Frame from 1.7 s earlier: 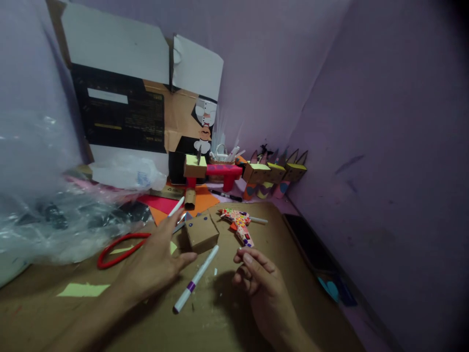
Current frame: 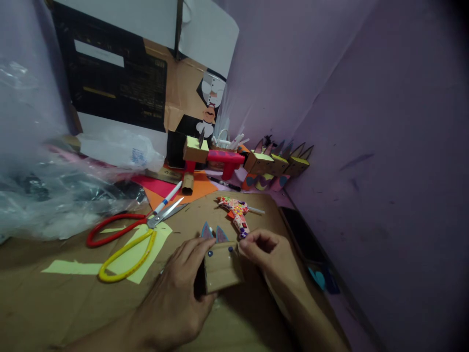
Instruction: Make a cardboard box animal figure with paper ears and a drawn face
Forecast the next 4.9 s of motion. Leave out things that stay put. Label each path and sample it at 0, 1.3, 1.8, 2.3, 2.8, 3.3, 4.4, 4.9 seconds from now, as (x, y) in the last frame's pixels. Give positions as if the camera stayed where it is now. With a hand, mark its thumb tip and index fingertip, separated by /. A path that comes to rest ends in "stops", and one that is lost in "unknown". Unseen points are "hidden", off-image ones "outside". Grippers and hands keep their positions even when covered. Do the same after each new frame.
cardboard box animal head with paper ears: (222, 266) (213, 255) stops
colorful patterned glue gun: (236, 212) (268, 230) (278, 238) (266, 254) (265, 257) (265, 256) stops
left hand: (204, 282)/(216, 242) (198, 269)/(203, 229) (195, 272)/(204, 230) (193, 275)/(204, 232) (191, 277)/(207, 234) (188, 282)/(209, 238) (189, 279)/(208, 235) (191, 274)/(204, 232)
right hand: (241, 242)/(242, 247) (258, 245)/(257, 243) (264, 262)/(259, 248) (264, 271)/(254, 247) (264, 272)/(254, 248) (263, 274)/(253, 257) (263, 272)/(252, 255) (263, 269)/(251, 253)

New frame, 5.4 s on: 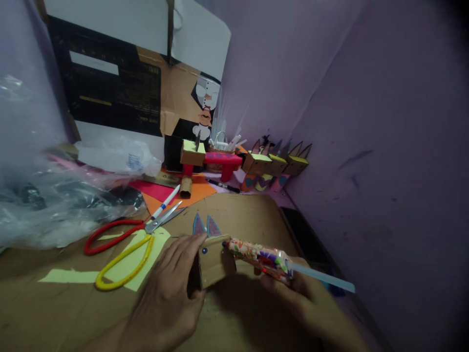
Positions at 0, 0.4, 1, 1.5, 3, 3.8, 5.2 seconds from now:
cardboard box animal head with paper ears: (216, 261) (216, 261) (216, 261) (216, 261) (207, 254) (194, 237) (210, 263)
colorful patterned glue gun: (264, 258) (263, 259) (264, 259) (264, 260) (240, 223) stops
left hand: (190, 282)/(205, 238) (189, 280)/(205, 238) (190, 282)/(205, 238) (190, 281)/(205, 238) (195, 268)/(194, 228) (192, 253)/(177, 214) (197, 278)/(199, 236)
right hand: (260, 276)/(250, 259) (260, 278)/(248, 257) (260, 278)/(250, 260) (261, 277)/(250, 261) (248, 229)/(248, 242) (239, 304)/(214, 282) (249, 277)/(227, 257)

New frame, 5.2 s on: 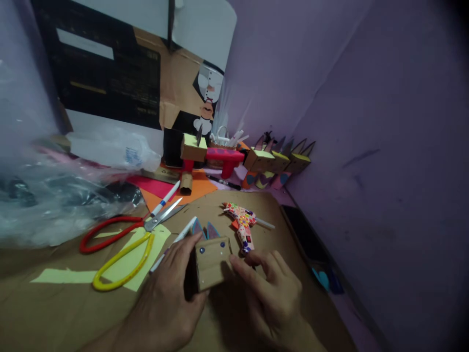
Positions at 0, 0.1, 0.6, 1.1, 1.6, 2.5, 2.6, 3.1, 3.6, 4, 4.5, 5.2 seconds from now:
cardboard box animal head with paper ears: (213, 262) (214, 263) (214, 264) (216, 263) (215, 263) (216, 261) (217, 261) (217, 260) (220, 264) (221, 264) (221, 266) (216, 245)
left hand: (199, 277)/(201, 234) (199, 276)/(202, 235) (196, 279)/(203, 236) (194, 280)/(204, 236) (194, 281)/(204, 237) (194, 277)/(201, 233) (193, 275)/(202, 233) (189, 274)/(207, 235) (187, 276)/(212, 241) (187, 276)/(211, 241) (187, 279)/(212, 244) (207, 267)/(193, 216)
right hand: (254, 277)/(231, 257) (251, 275)/(228, 257) (242, 270)/(223, 256) (249, 262)/(229, 247) (244, 261)/(224, 246) (244, 256)/(239, 229) (241, 255)/(233, 226) (240, 256)/(230, 230) (238, 258)/(235, 229) (241, 260)/(233, 225) (239, 263)/(232, 226) (228, 262)/(226, 229)

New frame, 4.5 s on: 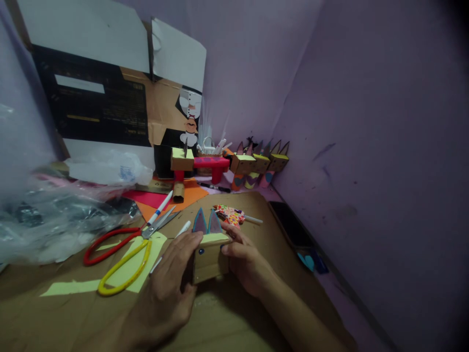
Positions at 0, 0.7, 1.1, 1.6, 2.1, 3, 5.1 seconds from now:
cardboard box animal head with paper ears: (210, 258) (206, 242) (203, 244) (193, 236) (184, 224) (188, 226) hidden
left hand: (183, 276)/(200, 239) (199, 260)/(185, 219) (193, 247)/(190, 226) (186, 245)/(178, 219) (182, 234)/(170, 213) (185, 233)/(172, 214) unknown
right hand: (225, 252)/(220, 224) (216, 253)/(215, 228) (213, 257)/(215, 230) (246, 220)/(246, 235) (218, 248)/(218, 254) (209, 253)/(207, 258) (250, 152)/(249, 151)

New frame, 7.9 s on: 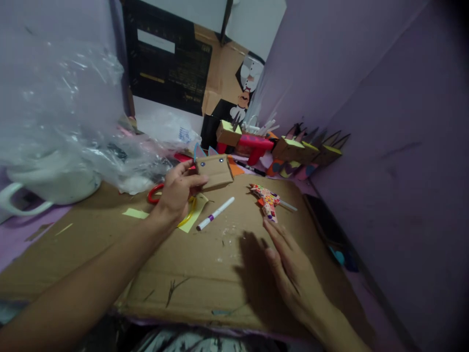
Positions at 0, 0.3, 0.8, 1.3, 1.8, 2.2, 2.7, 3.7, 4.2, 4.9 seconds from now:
cardboard box animal head with paper ears: (214, 172) (219, 177) (222, 179) (222, 182) (223, 185) (222, 179) (219, 179) (229, 204) stops
white marker with purple band: (218, 211) (218, 211) (218, 211) (218, 211) (218, 211) (218, 211) (218, 211) (254, 244) (246, 287) (287, 214)
white marker cap: (203, 225) (203, 225) (203, 225) (203, 225) (203, 225) (203, 225) (203, 225) (241, 237) (232, 283) (198, 225)
left hand: (210, 179)/(204, 163) (214, 183)/(209, 167) (216, 185)/(211, 168) (220, 186)/(213, 171) (218, 185)/(207, 172) (218, 183)/(209, 169) (214, 184)/(208, 169) (237, 235)/(243, 233) (241, 279)/(225, 282) (191, 194)/(197, 184)
right hand: (267, 249)/(260, 224) (265, 254)/(248, 236) (260, 251)/(246, 236) (301, 182)/(299, 185) (302, 131)/(303, 132) (302, 133)/(300, 140) (243, 226)/(233, 227) (255, 246)/(249, 251) (238, 294)/(248, 292) (282, 223)/(275, 202)

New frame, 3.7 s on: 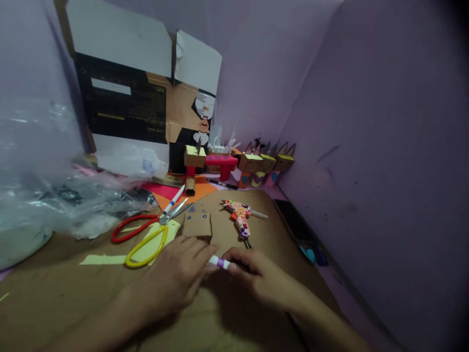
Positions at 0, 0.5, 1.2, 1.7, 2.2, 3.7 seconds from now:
cardboard box animal head with paper ears: (197, 226) (197, 226) (197, 226) (197, 226) (197, 226) (209, 234)
white marker with purple band: (226, 265) (221, 316) (251, 227) (245, 228) (242, 234) (235, 231)
white marker cap: (213, 260) (207, 316) (169, 258) (151, 231) stops
left hand: (204, 260)/(212, 256) (207, 309)/(194, 318) (157, 226)/(165, 214) outside/(247, 312) (97, 349)/(115, 297) (206, 239)/(204, 216)
right hand: (225, 267)/(222, 274) (214, 327)/(224, 321) (246, 238)/(240, 218) (243, 240)/(234, 239) (239, 246)/(228, 245) (217, 252)/(226, 222)

